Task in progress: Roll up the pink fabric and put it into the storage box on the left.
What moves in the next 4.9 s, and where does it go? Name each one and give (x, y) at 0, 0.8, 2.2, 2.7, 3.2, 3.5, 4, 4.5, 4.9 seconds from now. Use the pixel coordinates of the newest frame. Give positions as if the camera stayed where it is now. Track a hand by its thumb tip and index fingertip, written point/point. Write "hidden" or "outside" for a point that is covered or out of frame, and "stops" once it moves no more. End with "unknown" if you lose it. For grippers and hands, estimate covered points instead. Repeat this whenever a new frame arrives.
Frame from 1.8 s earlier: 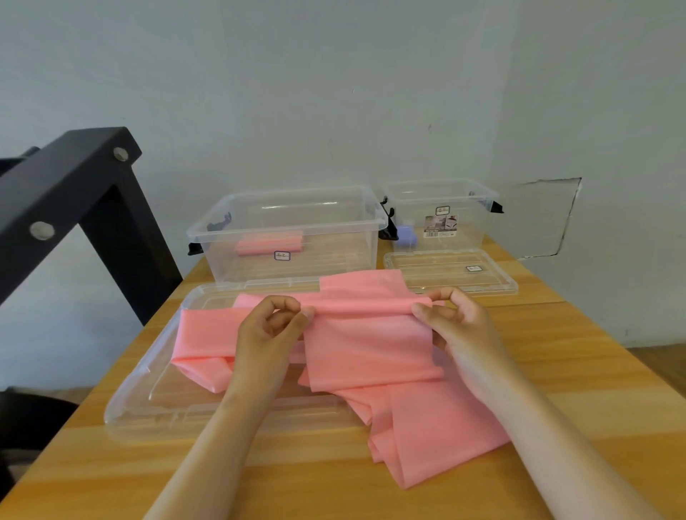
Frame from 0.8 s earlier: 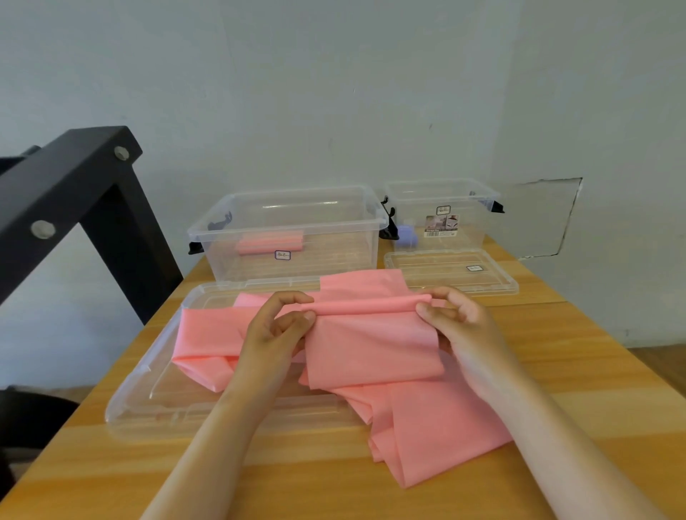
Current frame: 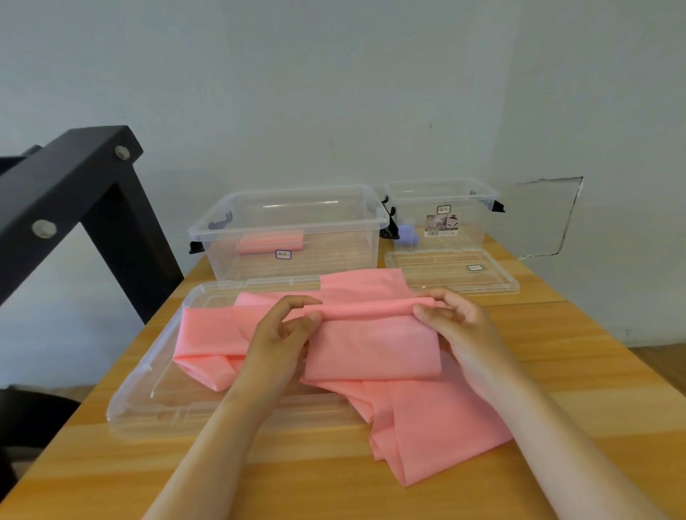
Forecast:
pink fabric strip: (371, 333) (371, 334) (372, 336) (371, 337) (375, 354) (375, 354) (374, 353) (369, 347) (367, 347)
left hand: (316, 314)/(323, 308) (320, 315)/(322, 316) (326, 321)/(327, 317) (328, 325)/(327, 317) (334, 323)/(328, 319) (332, 325)/(328, 310) (338, 324)/(340, 325) (329, 318)/(327, 318) (321, 313)/(322, 313)
right hand: (411, 309)/(412, 300) (405, 314)/(405, 306) (403, 324)/(404, 315) (397, 329)/(400, 319) (399, 325)/(403, 315) (398, 319)/(400, 309) (398, 334)/(406, 321) (405, 313)/(418, 298) (409, 305)/(419, 305)

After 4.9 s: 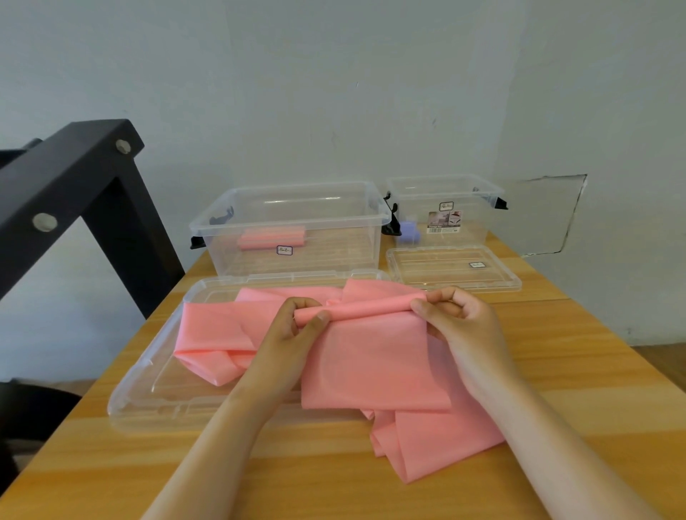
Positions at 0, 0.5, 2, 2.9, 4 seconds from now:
left hand: (322, 308)/(323, 309) (321, 308)/(321, 310) (336, 325)/(331, 319) (338, 328)/(329, 311) (332, 317)/(328, 307)
right hand: (411, 302)/(421, 302) (404, 305)/(414, 295) (396, 331)/(399, 315) (391, 325)/(394, 318) (390, 322)/(395, 324)

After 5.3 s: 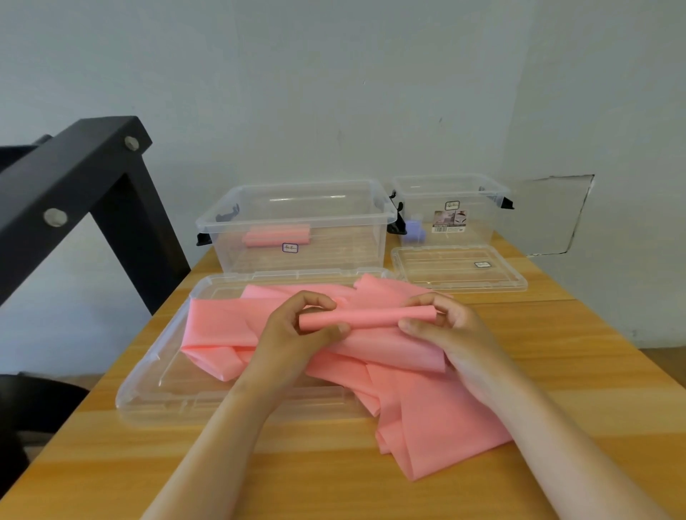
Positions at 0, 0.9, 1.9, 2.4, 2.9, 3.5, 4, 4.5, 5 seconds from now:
pink fabric strip: (376, 340) (378, 346) (378, 343) (378, 346) (377, 344) (379, 345) (379, 351) stops
left hand: (347, 326)/(336, 313) (345, 318)/(333, 307) (328, 306)/(333, 314) (326, 303)/(336, 316) (331, 309)/(331, 307) (337, 314)/(335, 308) (339, 322)/(336, 313) (337, 317)/(333, 311) (334, 317)/(337, 306)
right hand: (395, 323)/(401, 310) (396, 326)/(405, 311) (412, 305)/(430, 294) (404, 316)/(401, 301) (400, 320)/(407, 305) (403, 319)/(407, 304) (401, 312)/(409, 309) (404, 314)/(413, 309) (402, 320)/(401, 301)

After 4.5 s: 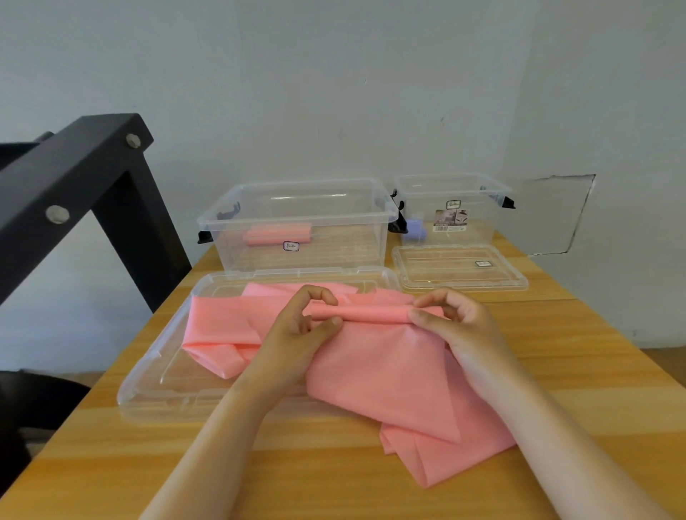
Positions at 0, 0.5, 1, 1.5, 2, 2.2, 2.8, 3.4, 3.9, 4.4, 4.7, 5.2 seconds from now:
left hand: (338, 315)/(334, 309) (336, 315)/(338, 304) (339, 315)/(339, 312) (345, 322)/(340, 316) (348, 323)/(343, 314) (355, 332)/(334, 310) (349, 331)/(337, 314) (357, 329)/(349, 326) (349, 326)/(344, 313) (348, 326)/(342, 313) (353, 327)/(340, 307) (347, 326)/(335, 309)
right hand: (405, 312)/(415, 307) (403, 319)/(402, 300) (400, 322)/(407, 301) (399, 322)/(407, 308) (401, 326)/(407, 307) (393, 329)/(395, 308) (390, 324)/(394, 312) (400, 322)/(409, 308) (401, 311)/(401, 313) (399, 327)/(403, 312) (393, 318)/(393, 317) (396, 320)/(394, 317)

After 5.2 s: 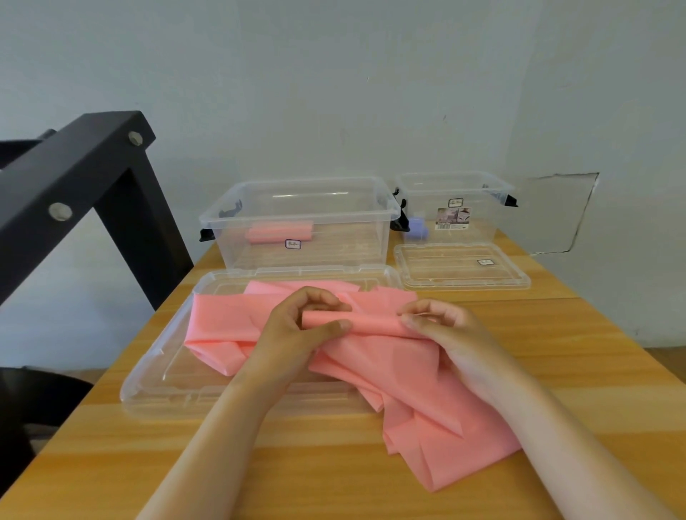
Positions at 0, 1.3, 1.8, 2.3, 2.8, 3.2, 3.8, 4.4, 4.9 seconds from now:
pink fabric strip: (386, 354) (387, 352) (389, 352) (389, 351) (390, 354) (389, 365) (390, 371) (386, 373) (392, 380)
left hand: (349, 324)/(337, 307) (341, 313)/(339, 311) (345, 316)/(341, 309) (342, 311)/(338, 306) (348, 312)/(345, 309) (344, 302)/(341, 306) (351, 320)/(335, 300) (341, 312)/(330, 301) (346, 310)/(340, 299)
right hand: (399, 318)/(397, 315) (397, 319)/(401, 305) (407, 308)/(407, 310) (396, 321)/(394, 309) (402, 314)/(408, 309) (406, 310)/(411, 304) (404, 310)/(408, 303) stops

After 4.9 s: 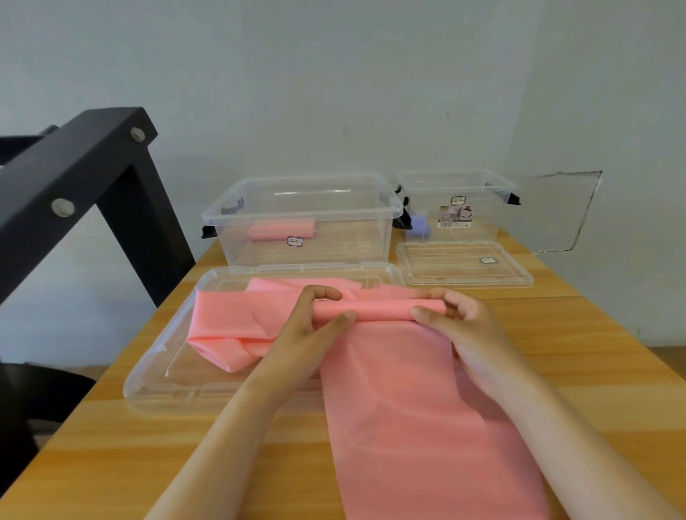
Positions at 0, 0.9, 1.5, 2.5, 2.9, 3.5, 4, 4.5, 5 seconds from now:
pink fabric strip: (394, 377) (394, 376) (392, 376) (390, 373) (387, 369) (388, 370) (388, 368) (389, 363) (387, 360)
left hand: (349, 307)/(343, 296) (347, 298)/(340, 322) (352, 317)/(340, 302) (358, 311)/(351, 308) (358, 317)/(341, 294) (358, 325)/(346, 305) (356, 325)/(344, 303) (357, 323)/(345, 307) (355, 317)/(343, 306)
right hand: (408, 310)/(408, 297) (412, 302)/(416, 297) (407, 311)/(409, 303) (411, 318)/(420, 297) (404, 315)/(409, 297) (402, 313)/(408, 302) (403, 316)/(405, 301) (402, 324)/(406, 299) (408, 313)/(414, 290)

